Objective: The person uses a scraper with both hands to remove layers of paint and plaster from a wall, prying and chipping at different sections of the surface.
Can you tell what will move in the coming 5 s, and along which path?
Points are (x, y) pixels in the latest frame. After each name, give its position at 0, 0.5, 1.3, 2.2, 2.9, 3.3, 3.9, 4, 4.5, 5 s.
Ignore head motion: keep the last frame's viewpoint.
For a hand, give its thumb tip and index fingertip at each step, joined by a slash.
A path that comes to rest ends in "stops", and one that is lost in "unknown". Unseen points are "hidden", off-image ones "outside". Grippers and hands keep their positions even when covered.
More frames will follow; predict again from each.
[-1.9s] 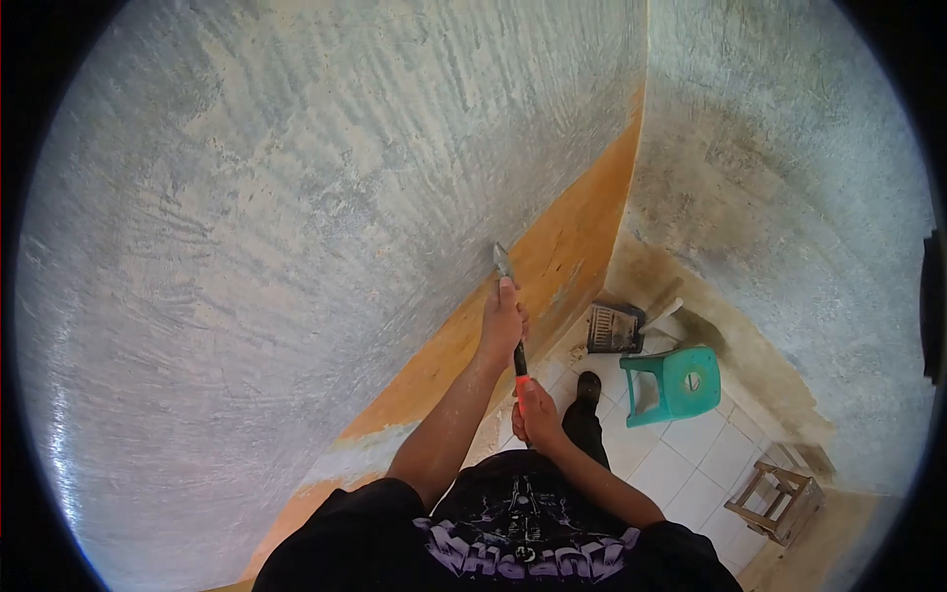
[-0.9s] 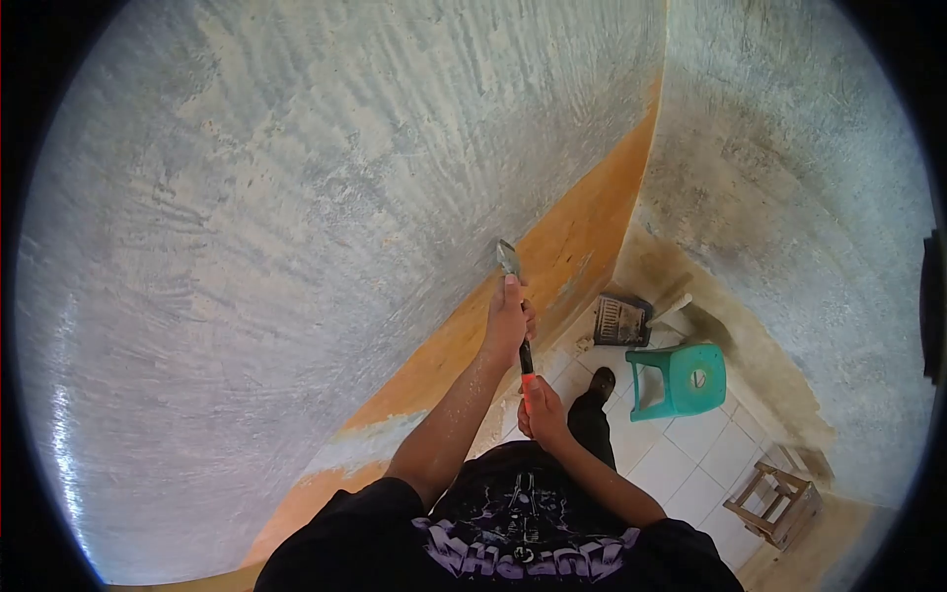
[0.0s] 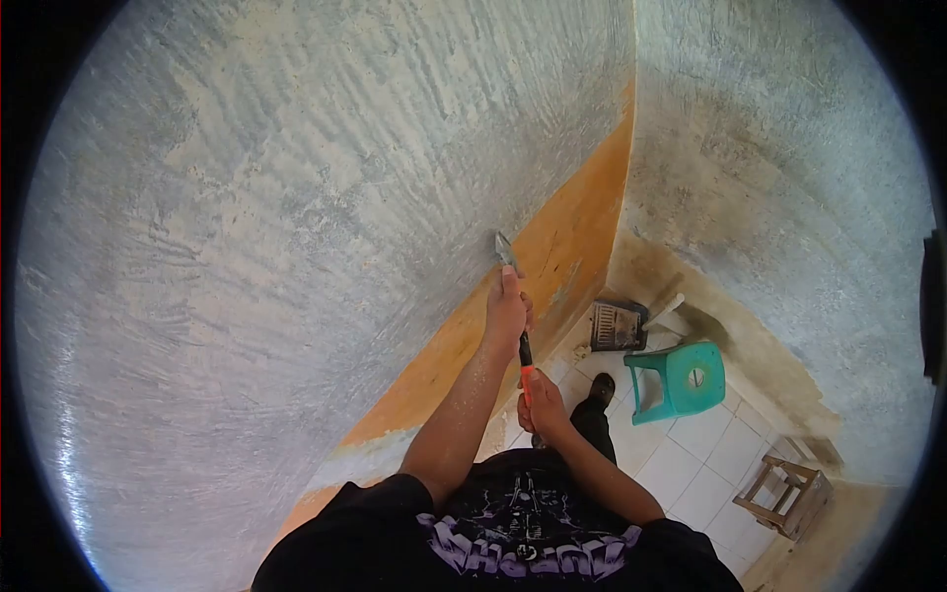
long paint scraper with black and orange handle: (524, 340) (523, 338) (539, 313) (575, 271) (629, 237) (627, 245) (582, 293) (586, 285) (599, 226) (593, 228)
left hand: (505, 269)/(522, 280) (508, 266)/(525, 278) (526, 240)/(540, 255) (559, 203)/(573, 218) (602, 182)/(616, 195) (592, 204)/(606, 211) (543, 271)/(548, 268) (548, 265)/(552, 262) (565, 216)/(573, 218) (556, 225)/(562, 226)
right hand: (536, 369)/(521, 388) (536, 370)/(520, 389) (553, 346)/(535, 367) (591, 303)/(573, 327) (649, 277)/(636, 286) (662, 279)/(657, 295) (625, 308)/(628, 321) (630, 300)/(634, 313) (644, 228)/(650, 240) (636, 229)/(636, 231)

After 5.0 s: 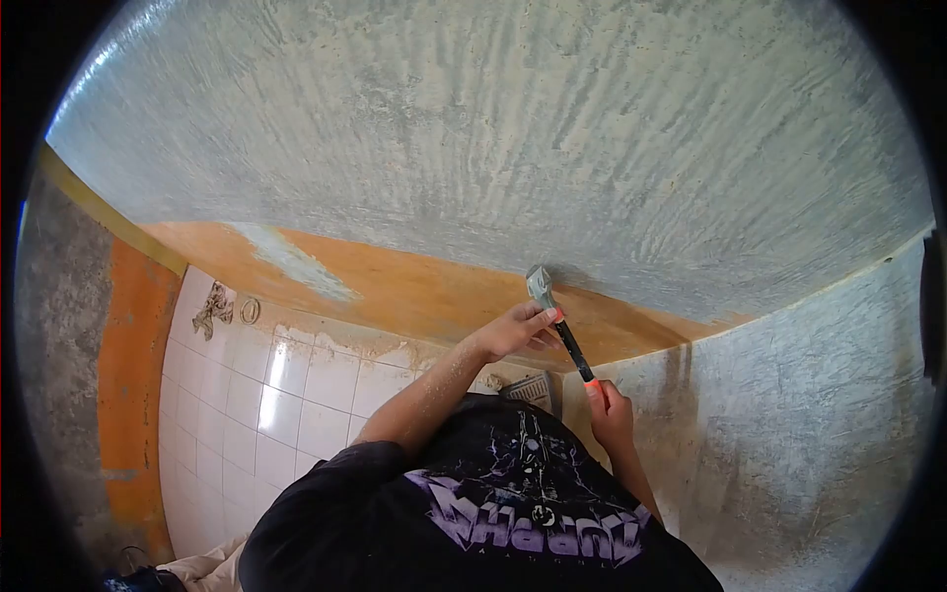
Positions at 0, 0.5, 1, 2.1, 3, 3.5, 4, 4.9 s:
long paint scraper with black and orange handle: (573, 346) (538, 336) (468, 317) (413, 316) (422, 317) (417, 318) (376, 300) (361, 303)
left hand: (554, 311)/(561, 315) (512, 300)/(528, 303) (434, 276)/(454, 283) (386, 273)/(406, 285) (394, 273)/(412, 286) (391, 273)/(408, 285) (346, 260)/(364, 270) (332, 262)/(352, 271)
right hand: (592, 388)/(593, 388) (561, 377)/(567, 379) (494, 354)/(506, 361) (434, 359)/(444, 363) (442, 356)/(452, 363) (435, 357)/(445, 362) (393, 335)/(408, 342) (384, 345)/(390, 345)

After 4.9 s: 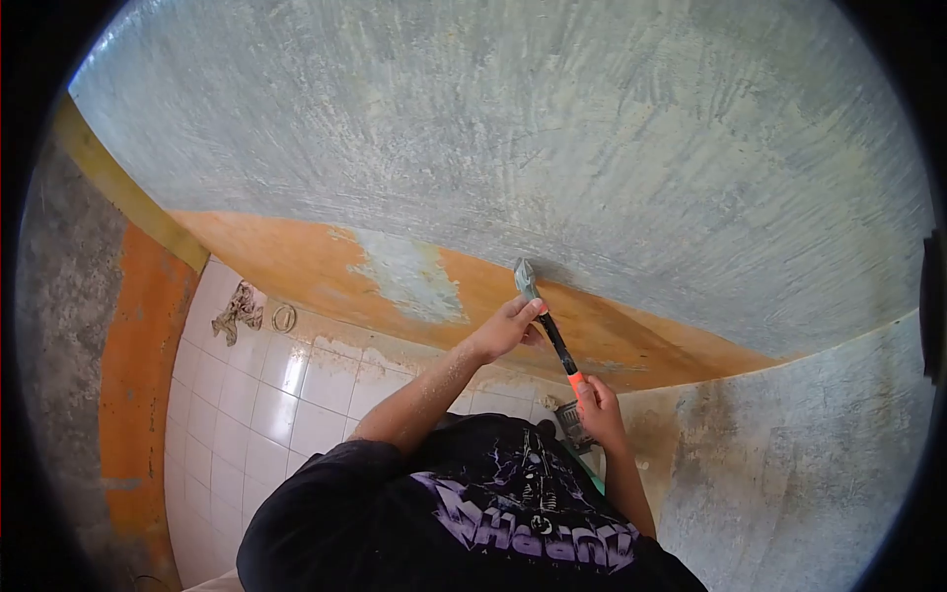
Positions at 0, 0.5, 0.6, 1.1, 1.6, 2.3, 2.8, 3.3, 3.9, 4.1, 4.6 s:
long paint scraper with black and orange handle: (558, 343) (499, 323) (515, 330) (540, 343) (521, 330) (514, 335) (523, 336) (483, 321) (433, 308) stops
left hand: (537, 301)/(545, 310) (471, 278)/(485, 286) (489, 284)/(502, 294) (526, 299)/(535, 306) (499, 286)/(512, 289) (490, 287)/(507, 291) (480, 278)/(509, 278) (443, 262)/(468, 263) (392, 252)/(421, 251) stops
right hand: (580, 384)/(574, 383) (527, 361)/(526, 358) (539, 372)/(536, 368) (556, 389)/(555, 386) (545, 373)/(545, 370) (535, 380)/(531, 375) (551, 376)/(540, 376) (508, 358)/(502, 359) (458, 346)/(458, 348) (456, 345)/(455, 346) (447, 354)/(452, 354)

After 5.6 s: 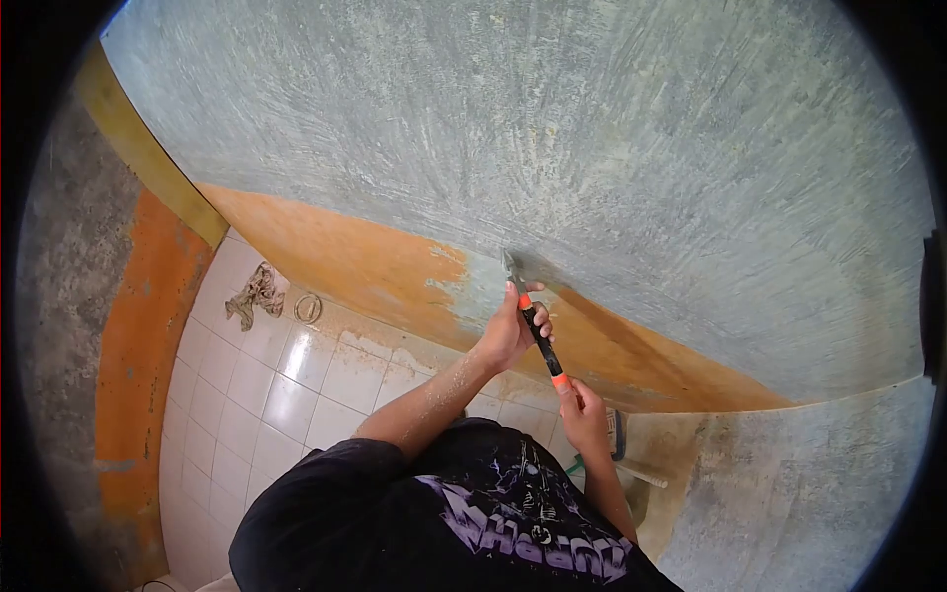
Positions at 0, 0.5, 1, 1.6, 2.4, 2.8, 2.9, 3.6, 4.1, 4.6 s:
long paint scraper with black and orange handle: (543, 343) (531, 340) (527, 339) (523, 333) (526, 341) (533, 341) (528, 339) (512, 336) (523, 339) (511, 331)
left hand: (509, 282)/(541, 289) (497, 276)/(532, 284) (495, 275)/(529, 289) (488, 275)/(522, 287) (504, 283)/(528, 293) (504, 286)/(528, 295) (500, 284)/(524, 294) (491, 278)/(515, 288) (498, 282)/(517, 290) (488, 278)/(507, 286)
right hand: (562, 385)/(559, 383) (551, 384)/(549, 384) (545, 385)/(540, 385) (547, 380)/(544, 380) (546, 387)/(541, 388) (547, 386)/(544, 387) (548, 384)/(545, 384) (529, 383)/(524, 382) (541, 382)/(535, 383) (531, 376)/(525, 380)

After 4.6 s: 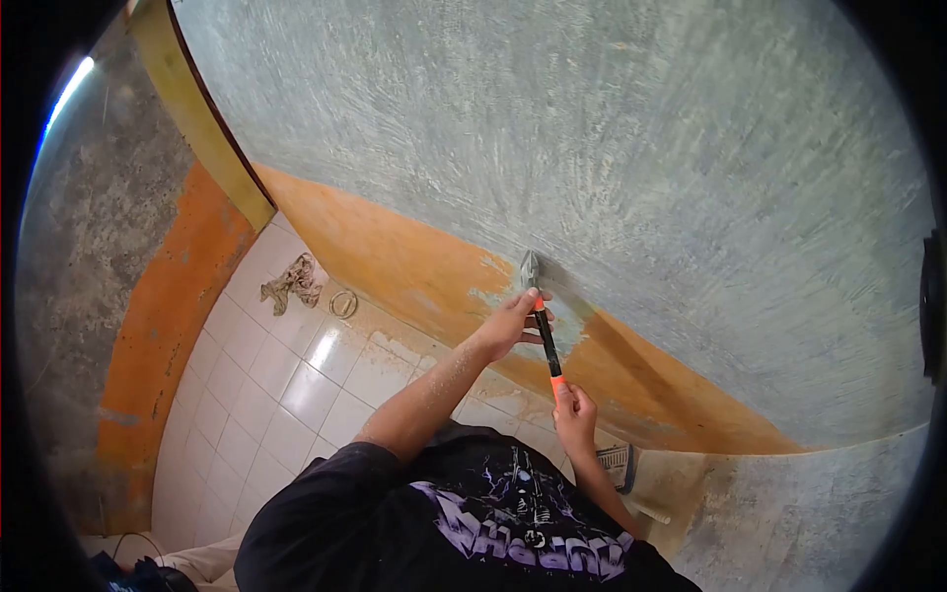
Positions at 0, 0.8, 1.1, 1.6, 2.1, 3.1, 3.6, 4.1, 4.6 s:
long paint scraper with black and orange handle: (547, 342) (538, 342) (529, 339) (531, 338) (513, 328) (492, 320) (497, 317) (508, 326) (494, 319)
left hand: (534, 290)/(548, 300) (525, 288)/(539, 305) (518, 282)/(532, 300) (514, 283)/(527, 300) (496, 272)/(510, 289) (479, 265)/(494, 282) (480, 263)/(496, 276) (486, 261)/(511, 274) (470, 252)/(497, 271)
right hand: (560, 387)/(554, 390) (548, 389)/(543, 393) (536, 386)/(534, 389) (538, 383)/(537, 387) (525, 373)/(524, 378) (501, 367)/(501, 373) (505, 374)/(512, 363) (522, 372)/(515, 372) (505, 365)/(502, 365)

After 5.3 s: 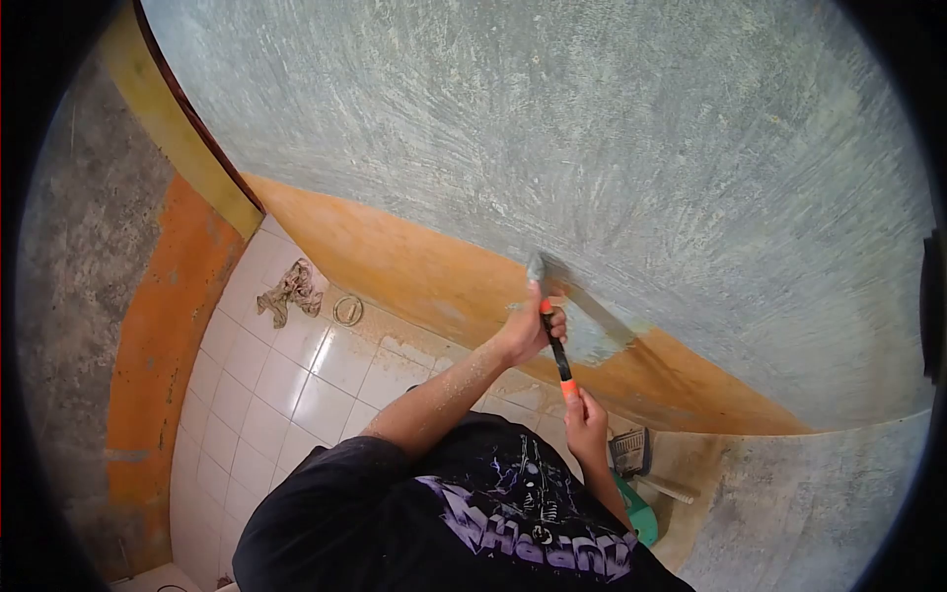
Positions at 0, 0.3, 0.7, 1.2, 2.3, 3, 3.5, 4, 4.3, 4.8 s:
long paint scraper with black and orange handle: (558, 349) (554, 347) (543, 341) (511, 321) (560, 348) (553, 342) (558, 346) (549, 341) (550, 346) (528, 335)
left hand: (533, 279)/(562, 296) (527, 277)/(556, 295) (520, 274)/(550, 292) (479, 255)/(515, 272) (545, 287)/(560, 305) (542, 290)/(549, 303) (550, 294)/(556, 308) (540, 290)/(547, 305) (541, 292)/(547, 306) (520, 283)/(527, 298)
right hand: (571, 395)/(566, 390) (564, 390)/(559, 385) (554, 388)/(550, 383) (530, 370)/(528, 365) (571, 396)/(569, 389) (569, 388)/(568, 384) (572, 392)/(569, 387) (567, 389)/(565, 386) (563, 390)/(561, 388) (542, 384)/(541, 382)

